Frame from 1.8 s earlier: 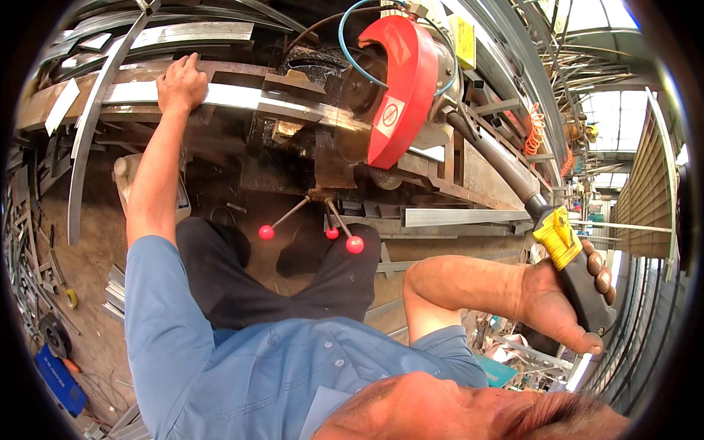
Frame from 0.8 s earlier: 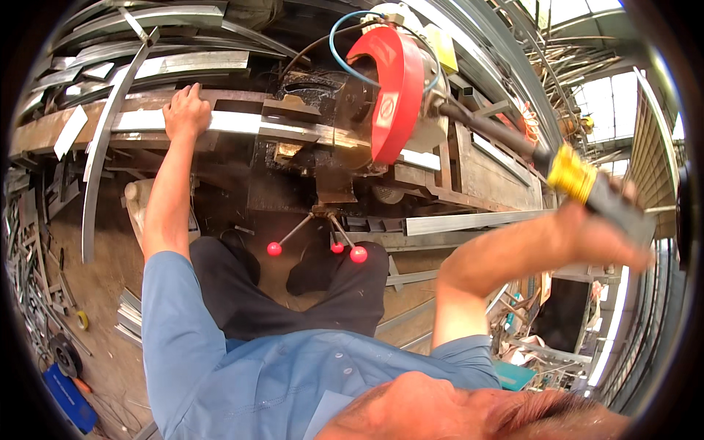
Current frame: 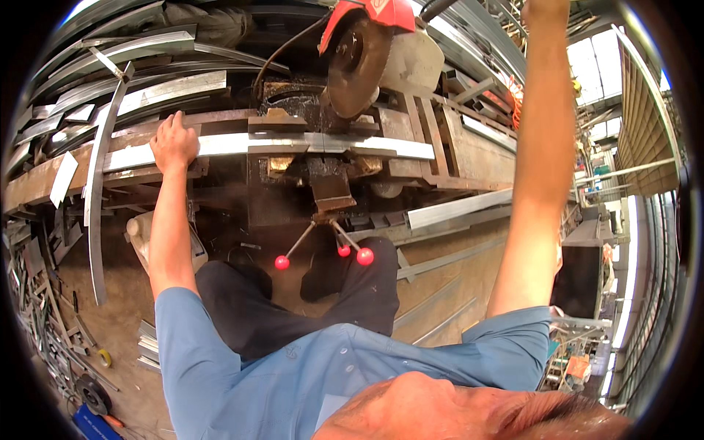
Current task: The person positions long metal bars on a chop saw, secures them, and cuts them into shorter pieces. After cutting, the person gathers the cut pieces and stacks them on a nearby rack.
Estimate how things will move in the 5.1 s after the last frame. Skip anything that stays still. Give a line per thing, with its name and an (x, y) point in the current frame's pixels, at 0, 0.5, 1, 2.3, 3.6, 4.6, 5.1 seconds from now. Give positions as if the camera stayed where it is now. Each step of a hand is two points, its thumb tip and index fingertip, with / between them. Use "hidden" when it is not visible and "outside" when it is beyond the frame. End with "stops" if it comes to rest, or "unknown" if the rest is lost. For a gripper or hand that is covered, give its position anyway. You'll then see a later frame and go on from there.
chop saw head with red guard: (372, 46) (369, 73) (369, 73) (369, 73) hidden hidden hidden
vise handle with red knobs: (326, 231) (328, 246) (325, 231) hidden hidden hidden hidden
galvanized metal bar: (211, 145) (209, 141) (201, 143) (190, 436) (183, 369) (164, 371) hidden
bundle of cut metal channels: hidden hidden hidden (208, 388) (200, 327) (168, 322) (135, 319)
left hand: (183, 129)/(175, 112) (182, 125)/(176, 108) (206, 157)/(216, 127) (190, 426)/(183, 433) (191, 365)/(181, 376) (181, 373)/(175, 381) (158, 345)/(147, 350)
right hand: outside (273, 331)/(255, 292) (316, 305)/(317, 283) (229, 402)/(202, 383) (190, 339)/(184, 320) (143, 321)/(146, 320) (126, 338)/(128, 336)

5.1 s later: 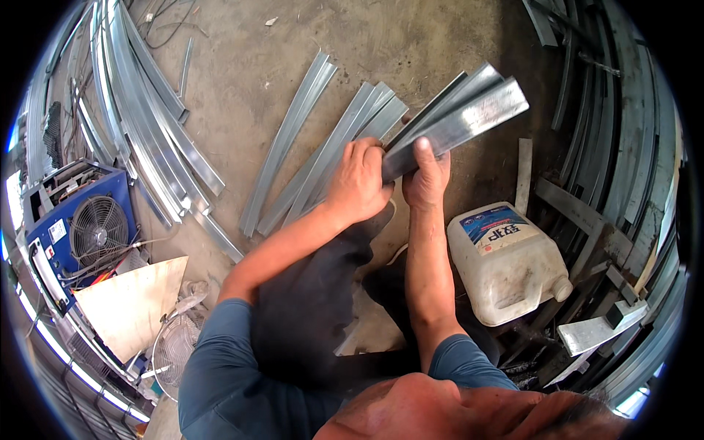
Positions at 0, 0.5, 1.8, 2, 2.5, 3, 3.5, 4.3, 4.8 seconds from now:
bundle of cut metal channels: (435, 130) (465, 144) (528, 169) (535, 146) (510, 117) (517, 162) (505, 178) stops
left hand: (385, 179)/(381, 148) (390, 206)/(382, 173) (325, 185)/(319, 159) (349, 178)/(345, 138) (423, 176)/(435, 132) (432, 194)/(439, 141) (310, 156)/(289, 131) (320, 189)/(307, 169) (334, 181)/(313, 159)
right hand: (432, 136)/(422, 117) (457, 151)/(456, 133) (507, 150)/(530, 145) (497, 165)/(506, 133) (500, 181)/(495, 118) (428, 204)/(488, 158) (478, 192)/(510, 160) (478, 194)/(523, 155) (477, 192)/(525, 155)

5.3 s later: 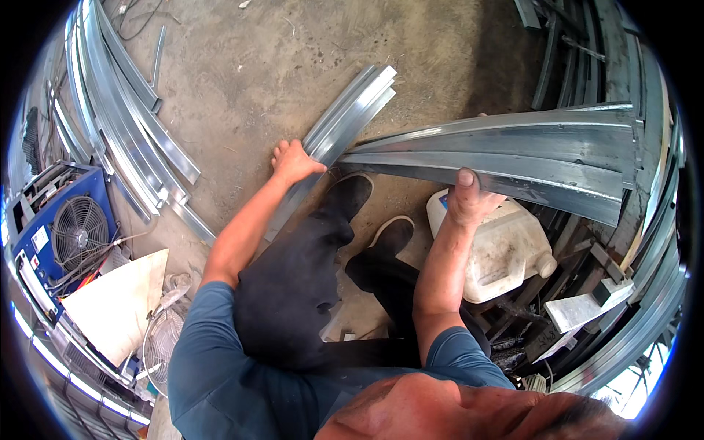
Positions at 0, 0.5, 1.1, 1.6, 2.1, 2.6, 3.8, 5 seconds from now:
bundle of cut metal channels: (484, 156) (488, 155) (489, 151) (487, 154) (487, 153) (564, 183) hidden hidden
bundle of cut metal channels: (324, 143) (323, 142) (335, 153) (336, 152) (336, 152) (302, 143) hidden hidden
left hand: (319, 169)/(295, 146) (313, 169)/(298, 142) (322, 180)/(309, 149) (333, 179)/(310, 147) (335, 182)/(318, 147) (290, 166)/(300, 137) unknown
right hand: (457, 167)/(505, 131) (457, 164)/(505, 129) (455, 165)/(503, 130) (455, 166)/(503, 132) (451, 168)/(501, 129) (563, 205)/(575, 150) unknown

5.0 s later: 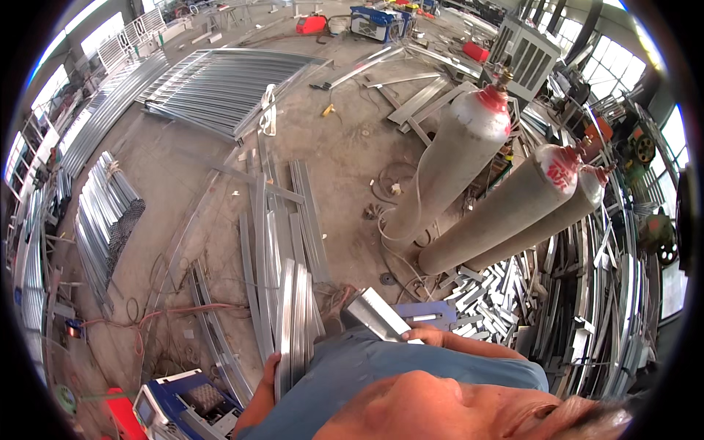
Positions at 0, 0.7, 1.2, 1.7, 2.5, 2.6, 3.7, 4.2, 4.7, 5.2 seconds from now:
bundle of cut metal channels: (380, 319) (393, 187) (399, 133) (397, 82) (413, 42) (415, 42) (442, 26) (445, 28) (452, 24) (457, 25)
bundle of cut metal channels: (293, 328) (304, 188) (335, 110) (354, 75) (383, 38) (385, 38) (420, 25) (421, 28) (436, 22) (442, 23)
left hand: (275, 352)/(289, 352) (286, 194)/(297, 204) (325, 106)/(331, 118) (339, 70)/(343, 78) (376, 33)/(379, 39) (378, 34)/(381, 39) (415, 21)/(418, 25) (418, 24)/(420, 28) (432, 18)/(435, 22) (438, 20)/(440, 23)
right hand: (404, 334)/(393, 327) (398, 187)/(390, 199) (402, 133)/(396, 141) (398, 79)/(393, 86) (414, 37)/(414, 46) (416, 37)/(415, 46) (442, 23)/(442, 29) (445, 25)/(445, 31) (453, 21)/(453, 27) (458, 23)/(457, 27)

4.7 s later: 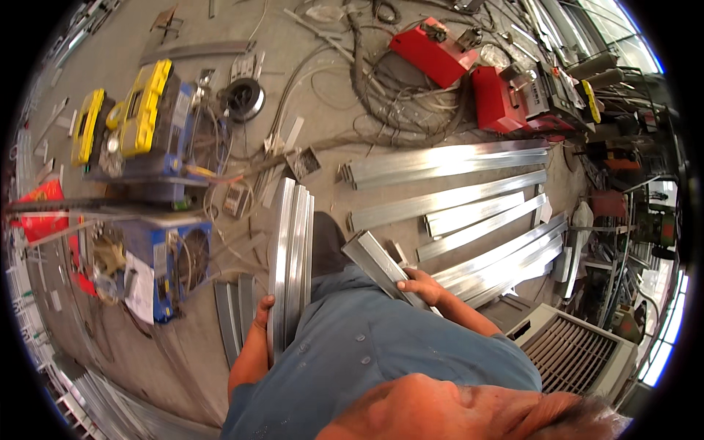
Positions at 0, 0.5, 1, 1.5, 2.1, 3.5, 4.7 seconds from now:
bundle of cut metal channels: (391, 275) (400, 98) outside outside outside outside outside
bundle of cut metal channels: (290, 269) (305, 113) (298, 18) outside outside outside outside
left hand: (269, 297)/(289, 289) (280, 117)/(297, 125) (278, 15)/(290, 21) outside outside outside outside
right hand: (398, 286)/(395, 277) (409, 120)/(403, 135) outside/(378, 10) outside outside outside outside

